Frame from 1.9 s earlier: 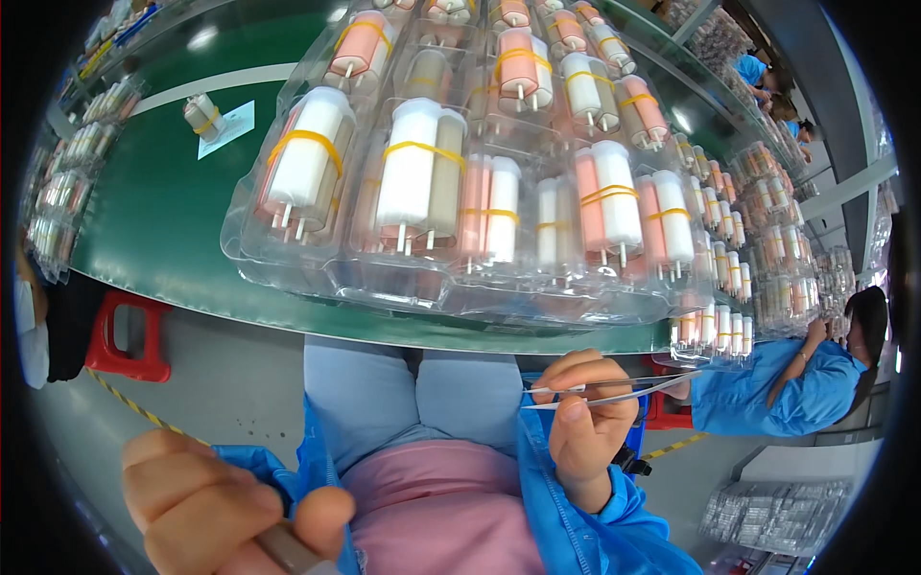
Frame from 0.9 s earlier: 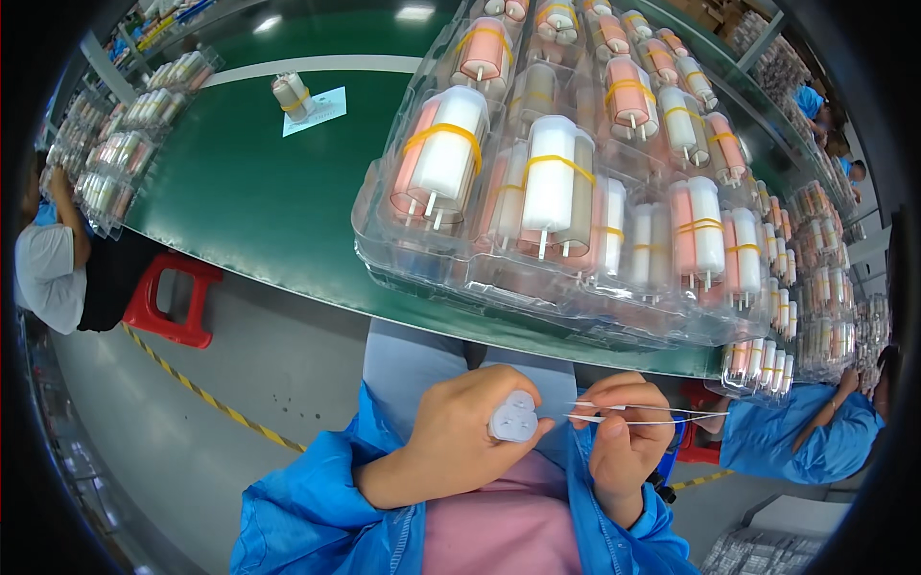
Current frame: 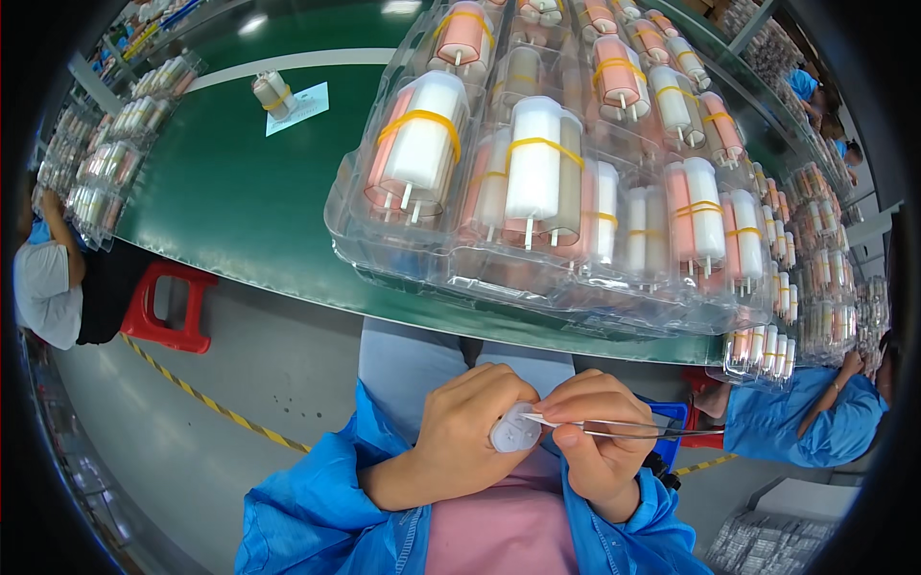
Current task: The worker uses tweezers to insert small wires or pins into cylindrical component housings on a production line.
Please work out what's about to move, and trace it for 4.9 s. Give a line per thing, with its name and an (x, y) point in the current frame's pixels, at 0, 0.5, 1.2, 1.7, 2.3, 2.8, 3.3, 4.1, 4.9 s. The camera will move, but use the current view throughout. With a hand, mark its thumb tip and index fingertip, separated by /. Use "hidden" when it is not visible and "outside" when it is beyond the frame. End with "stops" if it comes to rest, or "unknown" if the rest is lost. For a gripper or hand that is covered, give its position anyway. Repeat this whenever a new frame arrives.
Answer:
metal tweezers with white tips: (622, 428) (621, 430) (620, 452) (648, 415) (636, 426) (633, 419) (613, 436) (615, 432) (616, 409)
rubber-banded bundle of three cylinders: (514, 428) (515, 430) (513, 422) (511, 415) (520, 403) (508, 408) stops
left hand: (545, 421)/(529, 407) (544, 419)/(527, 409) (526, 409)/(524, 397) (544, 409)/(522, 398) (546, 429)/(537, 387) (549, 424)/(526, 387) (540, 415)/(533, 394) (539, 413)/(532, 395) (527, 397)/(526, 387)
right hand: (541, 430)/(550, 409) (541, 429)/(551, 411) (522, 425)/(537, 412) (582, 422)/(590, 393) (566, 435)/(573, 406) (560, 428)/(569, 400) (528, 439)/(539, 418) (531, 432)/(543, 418) (524, 423)/(531, 412)

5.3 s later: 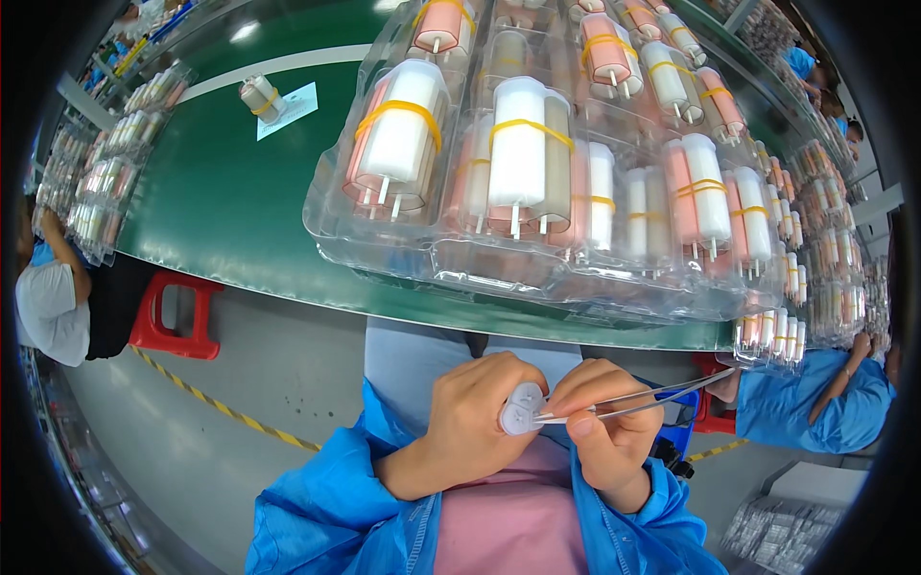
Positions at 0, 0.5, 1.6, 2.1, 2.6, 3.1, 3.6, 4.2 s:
metal tweezers with white tips: (630, 401) (631, 407) (634, 409) (632, 409) (618, 433) (664, 398) (656, 401) (656, 396)
left hand: (549, 402)/(535, 392) (557, 410)/(539, 396) (553, 406)/(539, 395) (553, 408)/(540, 394) (541, 397)/(533, 389) (559, 401)/(536, 393) (574, 426)/(547, 399) (570, 432)/(563, 384)
right hand: (559, 418)/(558, 404) (560, 412)/(564, 390) (552, 412)/(561, 393) (552, 411)/(559, 396) (534, 412)/(544, 401) (606, 404)/(608, 379) stops

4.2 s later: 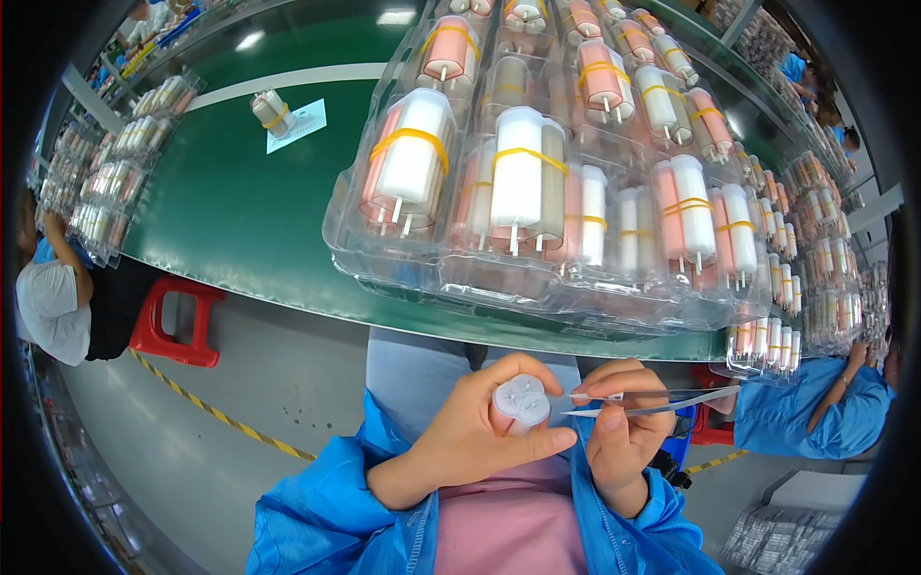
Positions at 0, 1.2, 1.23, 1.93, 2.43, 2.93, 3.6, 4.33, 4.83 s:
metal tweezers with white tips: (648, 402) (660, 396) (661, 394) (660, 400) (663, 402) (648, 370) (623, 432) (616, 429) (615, 429)
rubber-banded bundle of three cylinders: (518, 405) (555, 417) (566, 414) (608, 288) (627, 195) stops
rubber-banded bundle of three cylinders: (685, 208) (685, 208) (685, 208) (685, 208) (764, 334) (499, 394) (515, 414) stops
left hand: (565, 439)/(558, 393) (579, 437)/(571, 369) (588, 433)/(586, 361) (697, 229)/(670, 138) (737, 357)/(791, 316) (537, 422)/(533, 367) (541, 408)/(526, 396) stops
right hand: (600, 411)/(596, 386) (607, 395)/(606, 378) (603, 396)/(604, 379) (624, 393)/(617, 378) (605, 394)/(617, 369) (607, 365)/(605, 346) (550, 446)/(554, 414) (535, 436)/(545, 416) (535, 437)/(546, 417)

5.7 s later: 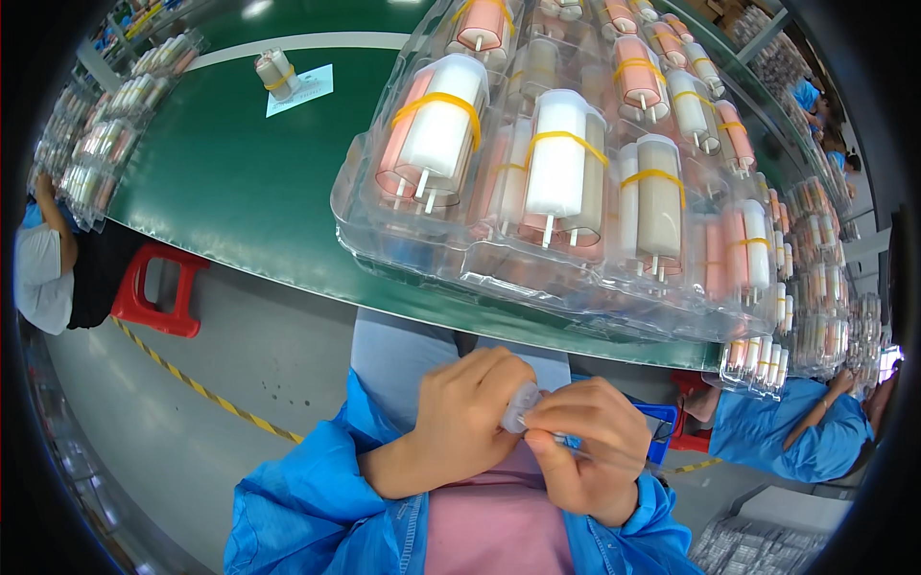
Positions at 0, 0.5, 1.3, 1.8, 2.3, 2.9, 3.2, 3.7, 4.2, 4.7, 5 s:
metal tweezers with white tips: (602, 453) (629, 432) (632, 427) (626, 437) (653, 426) (632, 420) (636, 436) (624, 439) (622, 434) (624, 446) (623, 467)
rubber-banded bundle of three cylinders: (520, 408) (523, 420) (524, 426) (524, 426) (524, 414) stops
left hand: (531, 402)/(526, 388) (553, 428)/(537, 406) (558, 431)/(540, 412) (546, 424)/(535, 406) (546, 409)/(531, 399) (547, 442)/(541, 387) (543, 419)/(540, 398) (537, 413)/(538, 397) stops
right hand: (522, 434)/(537, 417) (553, 436)/(562, 408) (553, 424)/(561, 409) (541, 427)/(552, 414) (588, 433)/(591, 406) (563, 431)/(563, 404) (559, 443)/(568, 416) (538, 440)/(549, 419) (539, 439)/(548, 425) (532, 439)/(544, 427) (528, 447)/(541, 431)

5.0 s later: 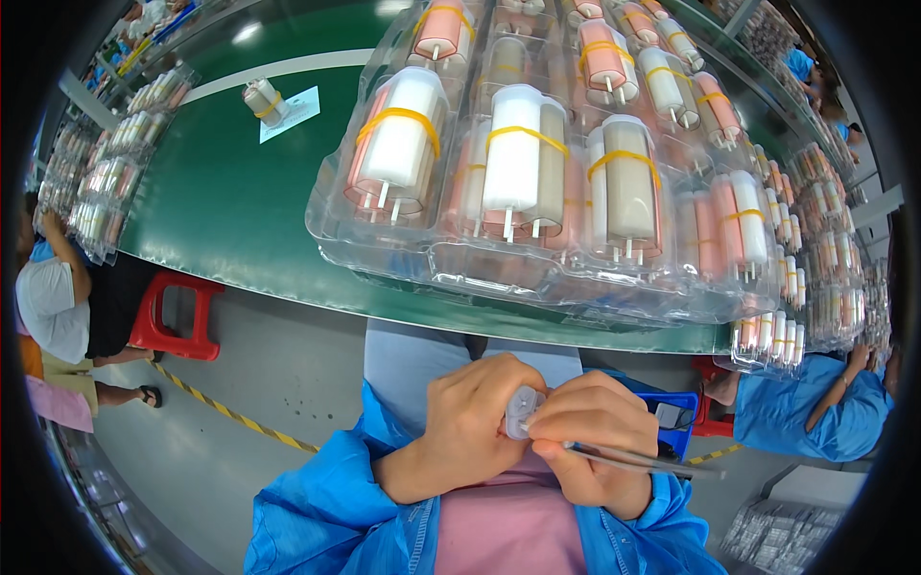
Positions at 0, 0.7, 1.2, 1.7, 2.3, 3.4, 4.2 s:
metal tweezers with white tips: (626, 459) (632, 439) (635, 425) (632, 420) (633, 426) (636, 422) (635, 407)
left hand: (542, 405)/(538, 391) (551, 412)/(542, 398) (549, 410)/(542, 398) (552, 407)/(541, 395) (544, 405)/(540, 395) (548, 406)/(540, 396) (566, 432)/(553, 388)
right hand: (528, 442)/(538, 426) (541, 444)/(551, 422) (547, 432)/(557, 409) (546, 423)/(555, 404) (538, 422)/(547, 408) (554, 431)/(563, 412) (566, 419)/(563, 400)

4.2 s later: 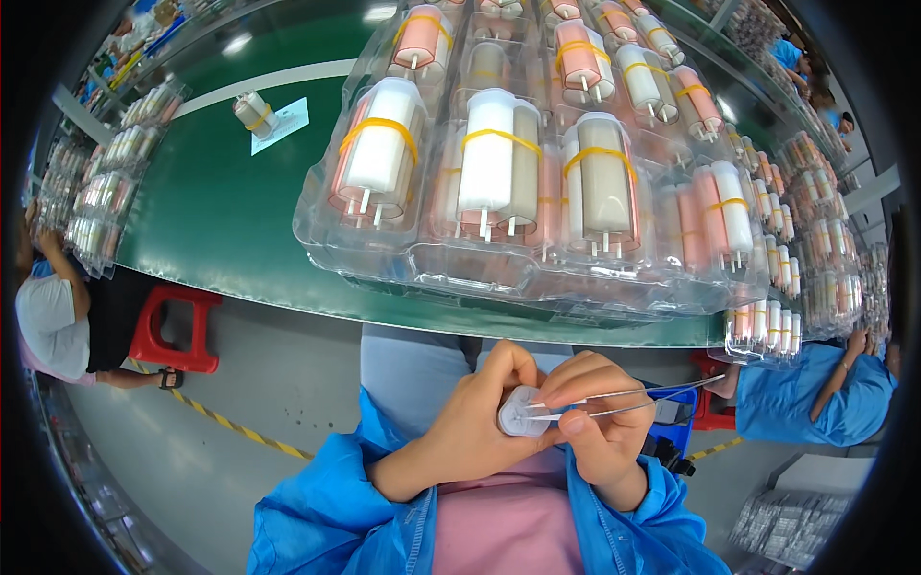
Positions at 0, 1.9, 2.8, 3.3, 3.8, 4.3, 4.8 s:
metal tweezers with white tips: (626, 401) (637, 411) (627, 422) (628, 417) (621, 439) (628, 418) (623, 428)
left hand: (560, 429)/(545, 386) (531, 396)/(523, 389) (547, 418)/(534, 403) (548, 418)/(534, 402) (537, 410)/(526, 395) (550, 423)/(536, 406) (545, 423)/(535, 403)
right hand: (557, 415)/(554, 397) (551, 423)/(557, 404) (538, 426)/(547, 408) (538, 419)/(549, 404) (526, 419)/(537, 407) (540, 420)/(550, 402) (531, 423)/(542, 409)

